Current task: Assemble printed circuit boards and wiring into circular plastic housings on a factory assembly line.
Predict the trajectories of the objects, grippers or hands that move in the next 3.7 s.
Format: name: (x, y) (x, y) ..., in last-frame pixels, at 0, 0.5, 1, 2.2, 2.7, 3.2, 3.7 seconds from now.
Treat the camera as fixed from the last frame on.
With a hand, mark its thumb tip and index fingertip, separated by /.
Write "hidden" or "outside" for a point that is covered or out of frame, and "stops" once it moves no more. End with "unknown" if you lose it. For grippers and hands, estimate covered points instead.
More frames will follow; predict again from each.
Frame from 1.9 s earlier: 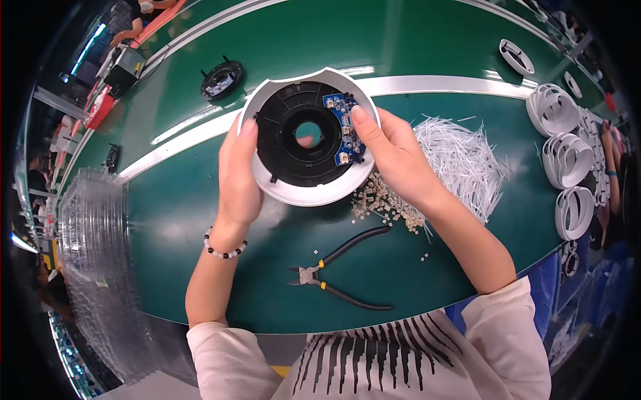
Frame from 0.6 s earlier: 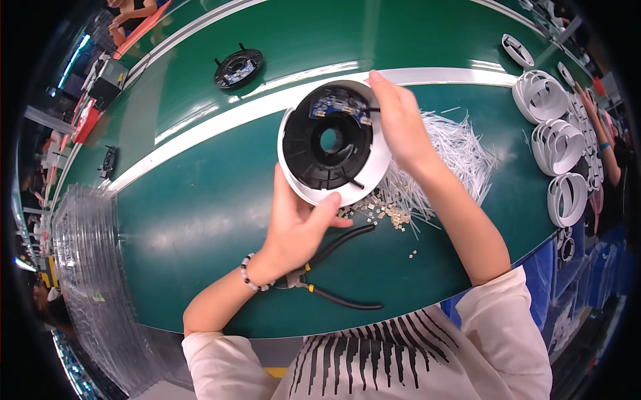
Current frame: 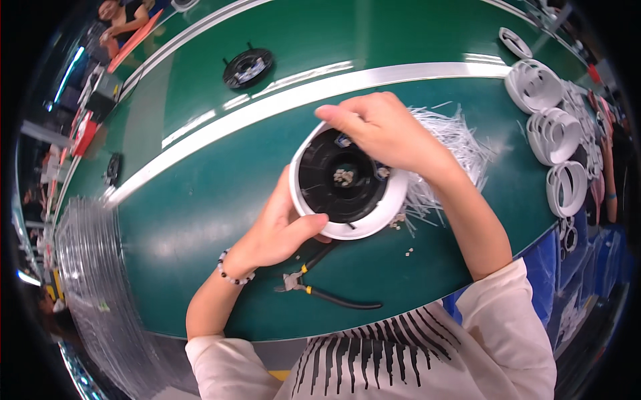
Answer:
white round housing with black disc and circuit board: (348, 180) (356, 11) (470, 25) stops
black disc with blue circuit board: (247, 68) (247, 68) (247, 68) (229, 75) (246, 81) (287, 130) (287, 140)
white plastic ring housing: (567, 189) (567, 189) (563, 190) (334, 278) (269, 196) (298, 117) (290, 143)
left hand: (319, 222)/(315, 162) (313, 48)/(327, 58) (293, 20)/(284, 20) (218, 93)/(203, 86) (242, 109)/(217, 86) (205, 104)/(300, 87) (243, 113)/(295, 93)
right hand: (312, 117)/(333, 132) (559, 165)/(569, 148) (553, 211)/(555, 208) (333, 331)/(311, 293) (331, 277)/(347, 93) (297, 184)/(345, 61) (294, 206)/(316, 81)

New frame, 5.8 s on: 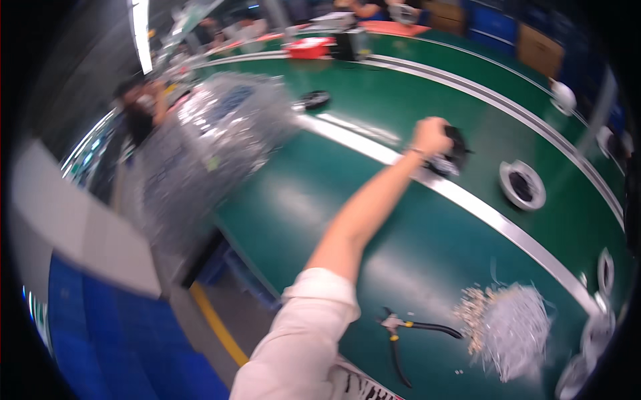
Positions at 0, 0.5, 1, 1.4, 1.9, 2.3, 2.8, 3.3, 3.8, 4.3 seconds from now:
black disc with blue circuit board: (450, 150) (444, 164) (462, 166) (483, 187) (506, 203) (517, 260) (496, 274) (492, 263) (488, 272) (503, 259)
white plastic ring housing: (573, 378) (528, 371) (468, 351) (417, 329) (419, 324) (500, 259) (481, 265) (477, 271) (472, 274) (488, 261)
left hand: (446, 144)/(446, 132) (445, 154)/(440, 143) (463, 154)/(462, 148) (464, 173)/(471, 163) (475, 192)/(483, 178) (482, 272)/(492, 235) (466, 216)/(488, 226) (472, 220)/(497, 243) (462, 202)/(502, 247) (476, 238)/(503, 239)

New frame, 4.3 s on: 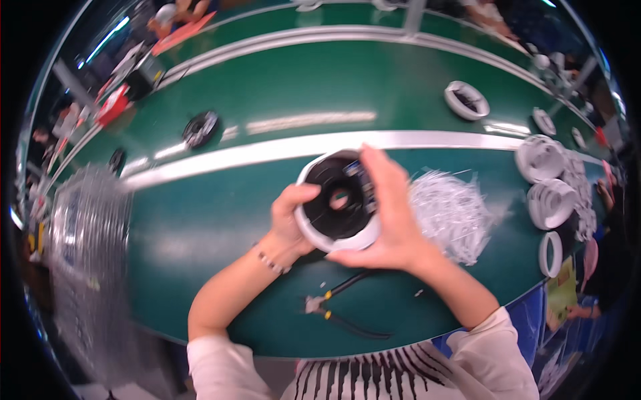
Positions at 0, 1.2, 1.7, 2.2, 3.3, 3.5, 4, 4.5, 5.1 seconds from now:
black disc with blue circuit board: (339, 199) (336, 108) (483, 106) stops
white plastic ring housing: (339, 202) (338, 107) (483, 106) stops
black disc with blue circuit board: (200, 129) (200, 129) (200, 129) (233, 146) (269, 211) (282, 226) (328, 212) (332, 207) (344, 206)
white plastic ring housing: (550, 254) (550, 254) hidden hidden (327, 309) (364, 177) (344, 193) (341, 200) (348, 197)
left hand: (309, 191)/(346, 167) (317, 95)/(330, 99) (281, 88)/(266, 82) (269, 113)/(254, 108) (283, 147)/(287, 139) (293, 155)/(302, 146) (299, 161)/(341, 160) (296, 157)/(343, 161) (294, 160)/(342, 159)
right hand: (340, 251)/(368, 156) (555, 242)/(561, 229) unknown

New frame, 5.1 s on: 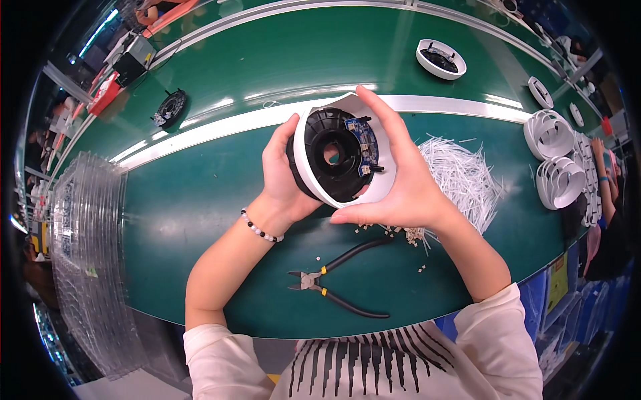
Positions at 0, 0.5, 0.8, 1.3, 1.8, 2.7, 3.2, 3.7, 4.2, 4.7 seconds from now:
black disc with blue circuit board: (334, 155) (329, 154) (331, 161) (336, 149) (346, 150) (394, 48) stops
white plastic ring housing: (346, 152) (345, 150) (335, 159) (334, 148) (342, 149) (394, 48) stops
black disc with blue circuit board: (170, 108) (170, 108) (170, 108) (170, 108) (170, 108) (170, 108) (263, 71) (267, 76) (254, 85) (321, 111)
white plastic ring housing: hidden hidden hidden hidden (564, 181) (562, 184) (583, 160) (336, 279) (322, 275) (385, 116)
left hand: (287, 116)/(341, 114) (295, 117)/(345, 117) (292, 114)/(352, 116) (294, 122)/(341, 114) (276, 112)/(332, 115) (323, 52)/(324, 56) (243, 69)/(227, 64) (258, 86)/(254, 76) (271, 103)/(263, 85) (329, 143)/(316, 101)
right hand: (337, 220)/(362, 93) (351, 219)/(368, 86) (342, 220)/(353, 97) (322, 207)/(362, 98) (341, 191)/(340, 144) (578, 190)/(584, 175) (593, 161)/(596, 155) (358, 241)/(358, 237) (336, 316)/(310, 238) (367, 169)/(417, 92)

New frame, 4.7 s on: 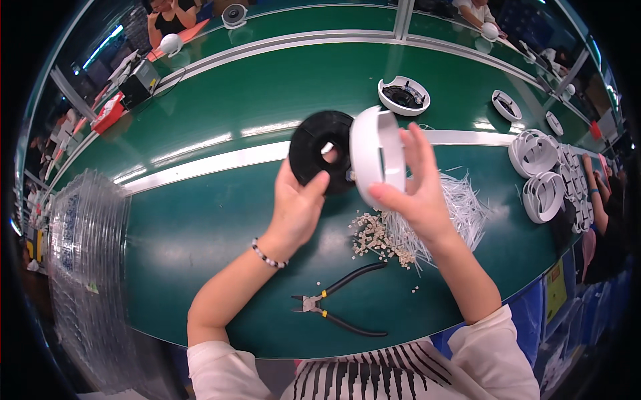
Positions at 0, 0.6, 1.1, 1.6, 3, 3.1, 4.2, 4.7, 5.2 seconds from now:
black disc with blue circuit board: (327, 152) (336, 195) (333, 189) (330, 184) (391, 198) (389, 199) (291, 100) (360, 98) (360, 98)
white plastic ring housing: (378, 158) (341, 197) (337, 190) (333, 187) (381, 207) (381, 209) (291, 99) (355, 111) (355, 111)
left hand: (329, 177)/(317, 139) (301, 157)/(345, 158) (281, 165)/(343, 154) (303, 184)/(324, 133) (359, 167)/(379, 180) (360, 168)/(381, 183) (264, 100)/(256, 101) (313, 178)/(313, 175) (353, 222)/(354, 219)
right hand: (364, 199)/(406, 128) (336, 251)/(361, 148) (322, 240)/(372, 143) (302, 237)/(383, 146) (417, 213)/(402, 197) (418, 212)/(403, 196) (446, 246)/(462, 205) (445, 250)/(452, 223) (451, 242)/(455, 220)

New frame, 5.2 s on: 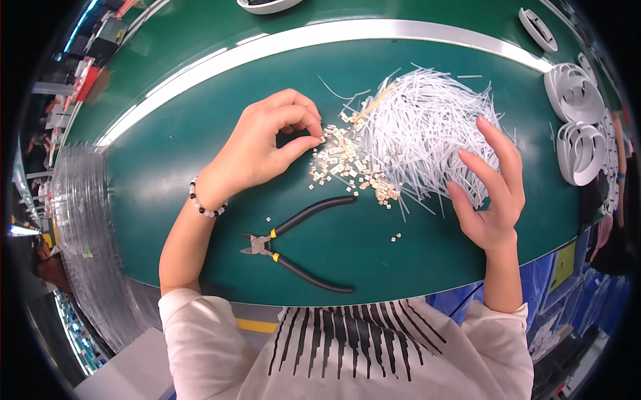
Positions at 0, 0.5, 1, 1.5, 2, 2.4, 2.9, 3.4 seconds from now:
left hand: (311, 140)/(313, 135) (292, 165)/(297, 156) (183, 171)/(179, 162) (181, 134)/(178, 133) (174, 137)/(169, 138) (183, 128)/(178, 126) (137, 160)/(127, 163) unknown
right hand: (455, 180)/(463, 151) (473, 160)/(475, 152) (464, 173)/(464, 164) (457, 169)/(461, 155) (454, 158)/(454, 152) (465, 152)/(466, 147) (472, 154)/(472, 148) (467, 149)/(465, 141)

